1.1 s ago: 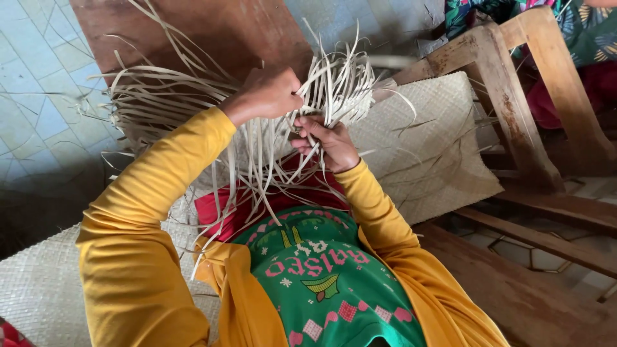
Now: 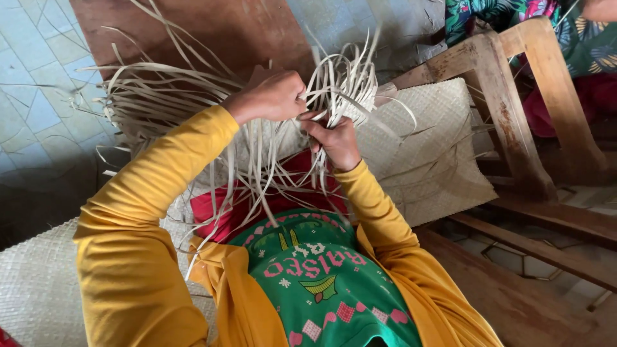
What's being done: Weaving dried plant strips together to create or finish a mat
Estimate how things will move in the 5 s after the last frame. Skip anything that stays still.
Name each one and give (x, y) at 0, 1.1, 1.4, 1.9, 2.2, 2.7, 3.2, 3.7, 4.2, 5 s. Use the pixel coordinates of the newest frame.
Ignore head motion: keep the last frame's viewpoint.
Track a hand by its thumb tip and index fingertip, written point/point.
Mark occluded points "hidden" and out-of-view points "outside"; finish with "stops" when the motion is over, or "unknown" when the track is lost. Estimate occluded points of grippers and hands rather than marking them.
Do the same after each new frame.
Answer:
bunch of pale dried plant strips: (343, 93) (345, 96) (355, 86) (349, 84) (345, 92) (352, 93) (344, 97) (349, 89) (351, 93) (371, 91)
left hand: (302, 105)/(286, 111) (304, 108)/(287, 109) (300, 108)/(290, 110) (304, 111)/(291, 113) (302, 104)/(288, 106) (298, 104)/(294, 100) (307, 106)/(297, 103) (304, 113)/(293, 110) (310, 109)/(297, 109) (316, 109)/(306, 105)
right hand: (304, 125)/(305, 120) (315, 115)/(313, 122) (347, 87)/(347, 84) (319, 104)/(323, 102) (317, 122)/(319, 120) (341, 124)/(343, 107) (311, 128)/(310, 126) (330, 113)/(329, 106) (325, 119)/(332, 111) (348, 133)/(340, 113)

